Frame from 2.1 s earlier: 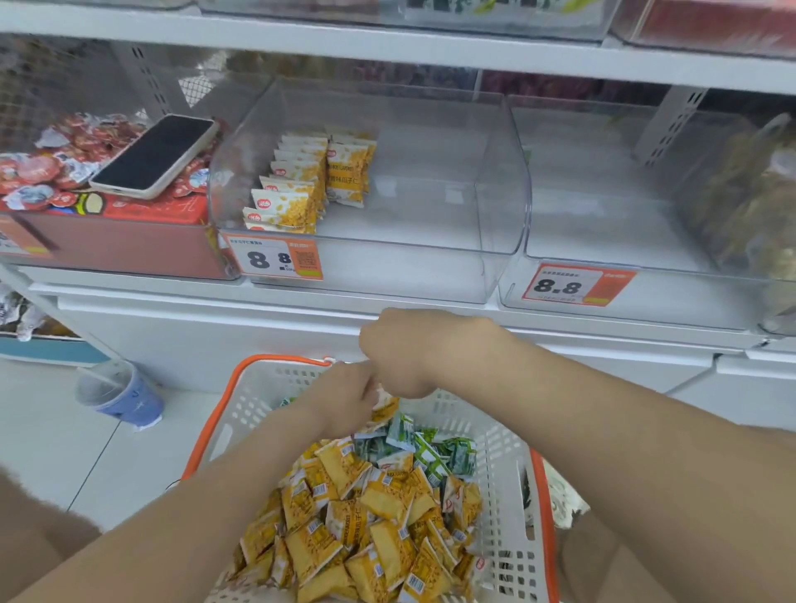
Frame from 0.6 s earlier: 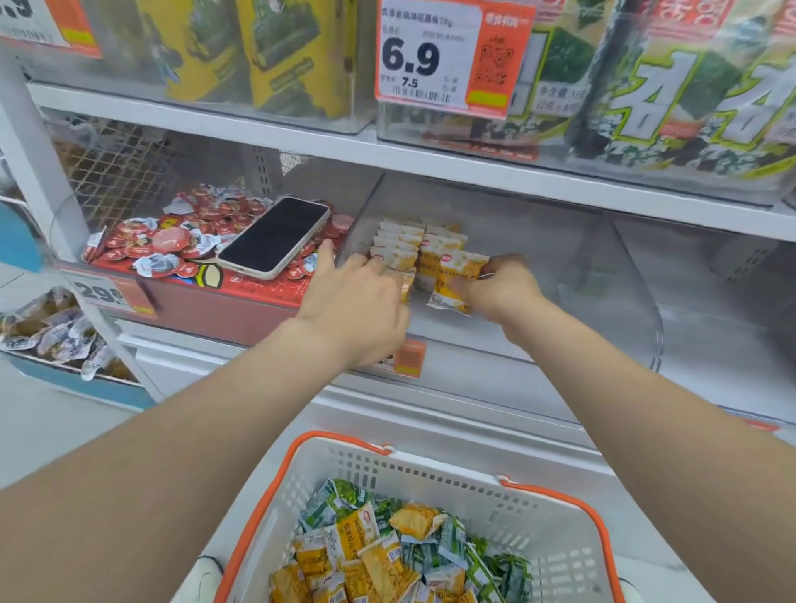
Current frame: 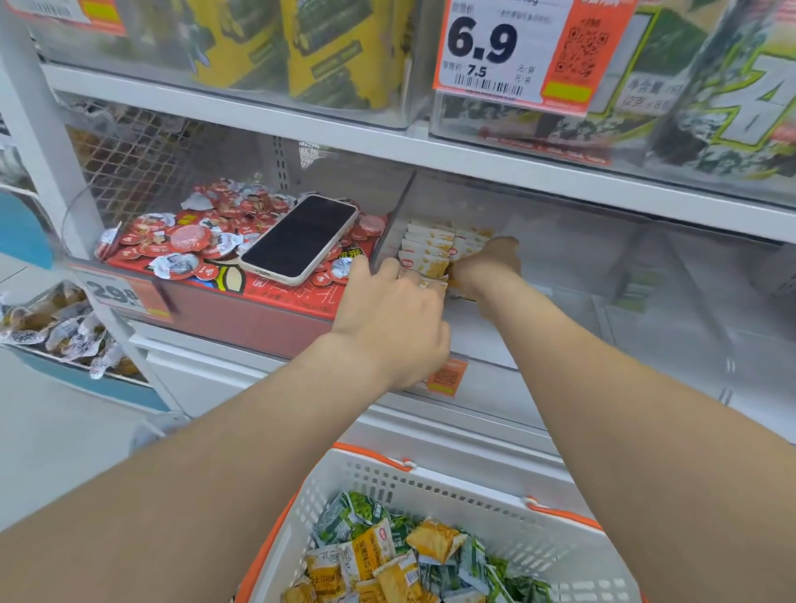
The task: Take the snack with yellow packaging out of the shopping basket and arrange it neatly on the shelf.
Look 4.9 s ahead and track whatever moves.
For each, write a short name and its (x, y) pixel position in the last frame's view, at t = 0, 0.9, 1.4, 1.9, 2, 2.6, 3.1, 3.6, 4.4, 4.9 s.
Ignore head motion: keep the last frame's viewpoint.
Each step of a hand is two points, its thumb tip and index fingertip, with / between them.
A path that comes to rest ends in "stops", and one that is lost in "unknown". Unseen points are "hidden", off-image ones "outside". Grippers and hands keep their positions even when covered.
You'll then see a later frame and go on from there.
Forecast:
yellow snack packet: (400, 582) (400, 582) (400, 582) (430, 558) (436, 552) (483, 513) (495, 375) (509, 369) (477, 300) (458, 295)
left hand: (436, 311)/(420, 300) (448, 399)/(439, 405) (371, 583)/(375, 583) outside/(432, 576) outside/(416, 570) (506, 492)/(505, 499) (512, 369)/(525, 389) (522, 340)/(519, 354) (438, 293)/(436, 294) (444, 301)/(428, 315)
right hand: (456, 266)/(504, 247) (492, 411)/(495, 405) (513, 569)/(514, 567) (496, 570)/(475, 552) (502, 579)/(482, 563) (576, 553)/(528, 498) (560, 426)/(558, 399) (549, 399)/(546, 357) (481, 302)/(490, 293) (458, 289)/(481, 264)

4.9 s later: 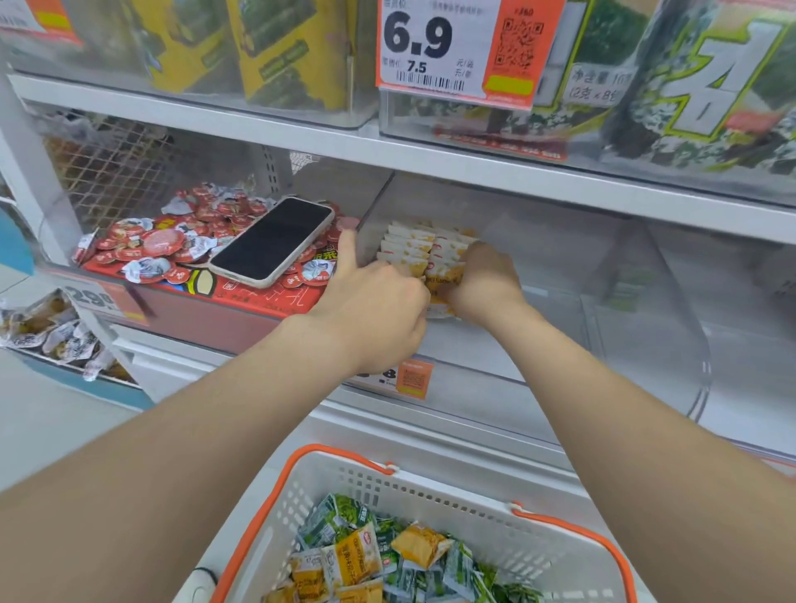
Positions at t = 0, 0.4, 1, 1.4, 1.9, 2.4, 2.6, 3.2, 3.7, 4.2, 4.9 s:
yellow snack packet: (353, 556) (353, 556) (353, 556) (372, 560) (373, 573) (485, 472) (492, 435) (469, 310) (437, 301) (445, 320) (454, 313)
left hand: (414, 303)/(399, 317) (411, 298)/(398, 314) (410, 502)/(368, 527) (364, 597)/(344, 587) (347, 582)/(351, 589) (484, 484)/(488, 478) (486, 494)/(478, 438) (400, 365)/(422, 320) (395, 371)/(411, 336) (411, 371)/(423, 329) (417, 574)/(420, 559)
right hand: (439, 290)/(464, 265) (432, 294)/(452, 304) (460, 446)/(475, 459) outside outside (498, 477)/(509, 464) (497, 441)/(520, 447) (469, 316)/(485, 312) (436, 304)/(452, 274) (456, 287)/(479, 297) (504, 586)/(529, 598)

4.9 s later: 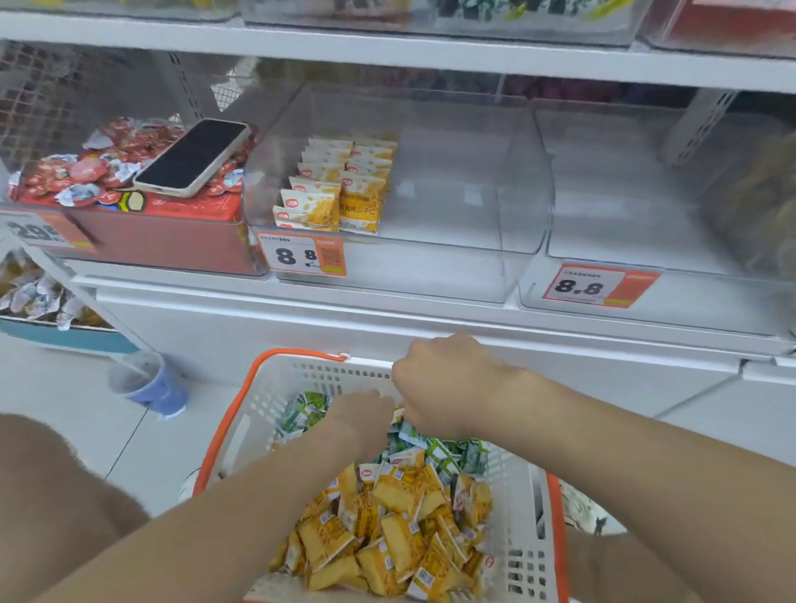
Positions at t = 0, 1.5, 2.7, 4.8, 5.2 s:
yellow snack packet: hidden (400, 248) (364, 213) stops
left hand: (373, 424)/(377, 417) (369, 233)/(370, 240) (306, 246)/(310, 248) (311, 476)/(314, 486) (340, 330)/(362, 335)
right hand: (413, 390)/(424, 387) (385, 261)/(400, 237) (356, 213)/(376, 199) (382, 440)/(380, 443) (363, 355)/(367, 323)

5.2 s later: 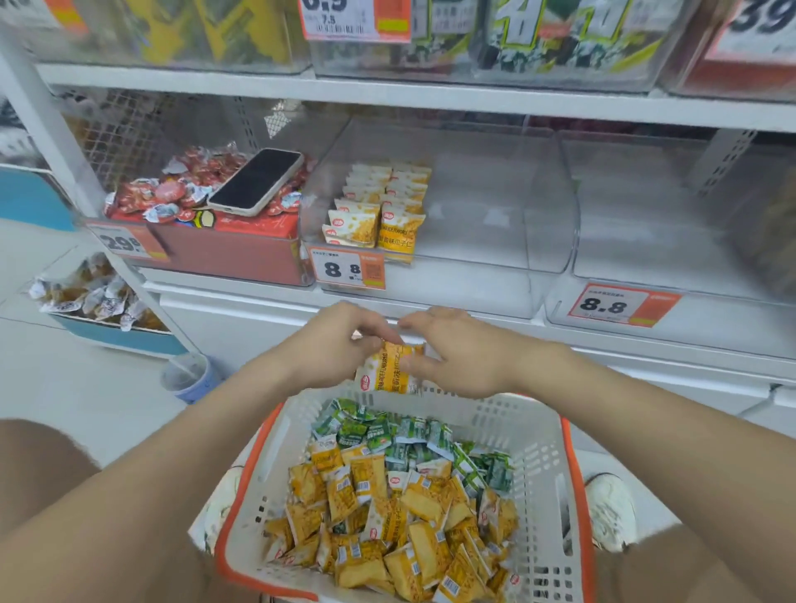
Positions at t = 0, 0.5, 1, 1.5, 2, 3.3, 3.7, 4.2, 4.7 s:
yellow snack packet: (391, 368) (396, 313) (417, 212) (395, 240) (391, 242) (392, 242) (392, 242) (392, 242) hidden
yellow snack packet: (368, 477) (368, 477) (368, 477) (368, 477) (368, 477) hidden hidden (407, 348) (411, 249)
left hand: (379, 337)/(398, 342) (392, 263)/(382, 257) (358, 281)/(373, 247) (363, 281)/(369, 239) (354, 279)/(365, 243) (342, 510)/(380, 474) (337, 496)/(367, 454) (409, 347)/(406, 344) (385, 207)/(397, 233)
right hand: (400, 359)/(403, 332) (404, 304)/(401, 317) (417, 222)/(419, 214) (395, 245)/(406, 234) (394, 223)/(432, 226) (415, 449)/(419, 457) (420, 442)/(418, 442) (419, 373)/(416, 310) (417, 248)/(410, 238)

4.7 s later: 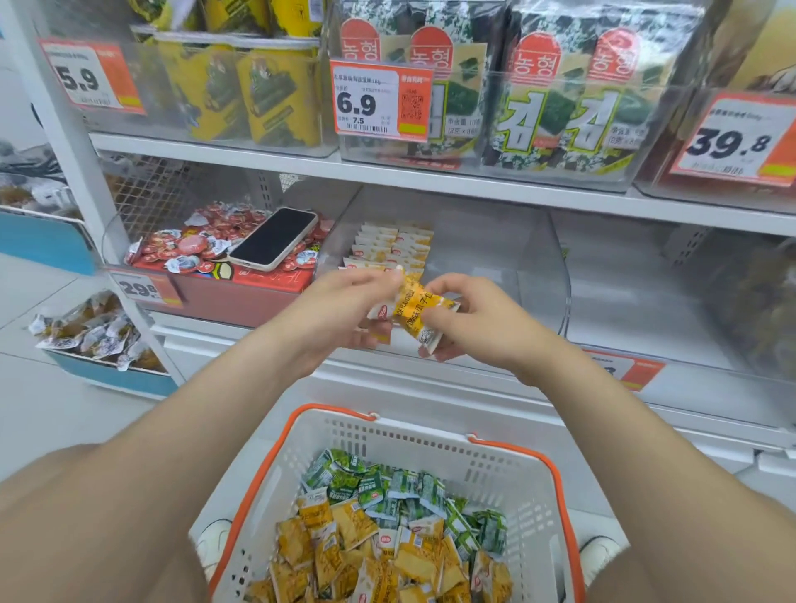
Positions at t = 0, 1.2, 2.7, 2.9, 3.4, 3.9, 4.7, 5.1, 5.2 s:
yellow snack packet: (417, 310) (389, 298) (396, 300) (396, 300) (396, 300) (396, 300) hidden hidden hidden
yellow snack packet: hidden hidden hidden hidden hidden (390, 356) (393, 320) (385, 318) (386, 301)
left hand: (398, 276)/(407, 298) (339, 327)/(365, 305) unknown
right hand: (425, 312)/(418, 303) (392, 310)/(414, 299) unknown

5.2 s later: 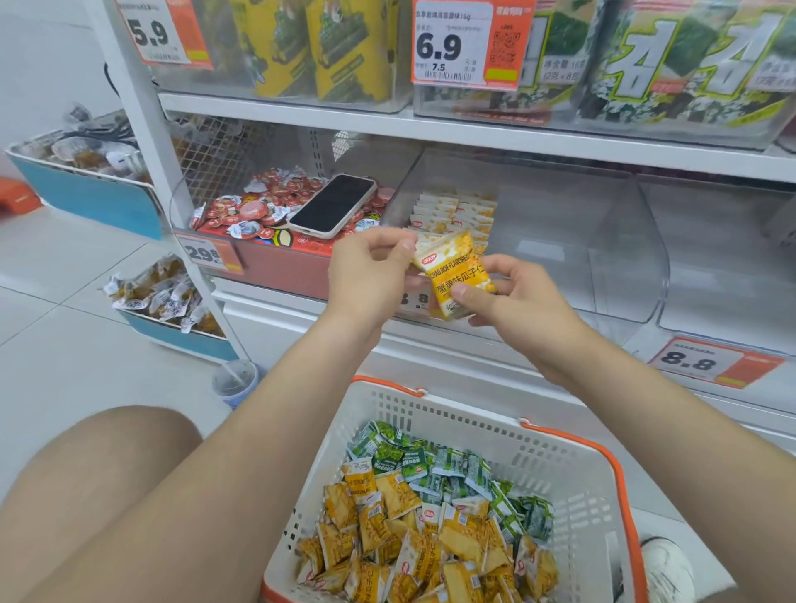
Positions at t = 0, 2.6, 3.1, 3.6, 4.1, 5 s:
yellow snack packet: (454, 274) (473, 289) hidden hidden hidden hidden
yellow snack packet: hidden hidden (491, 336) (457, 256) (485, 243) (461, 291)
left hand: (405, 246)/(416, 242) (430, 501)/(439, 505) (481, 289)/(482, 281) (425, 210)/(436, 229) (402, 268)/(423, 257) (427, 245)/(437, 255)
right hand: (455, 290)/(458, 273) (506, 477)/(509, 489) (486, 323)/(487, 343) (457, 270)/(454, 250) (481, 263)/(492, 222) (461, 301)/(466, 284)

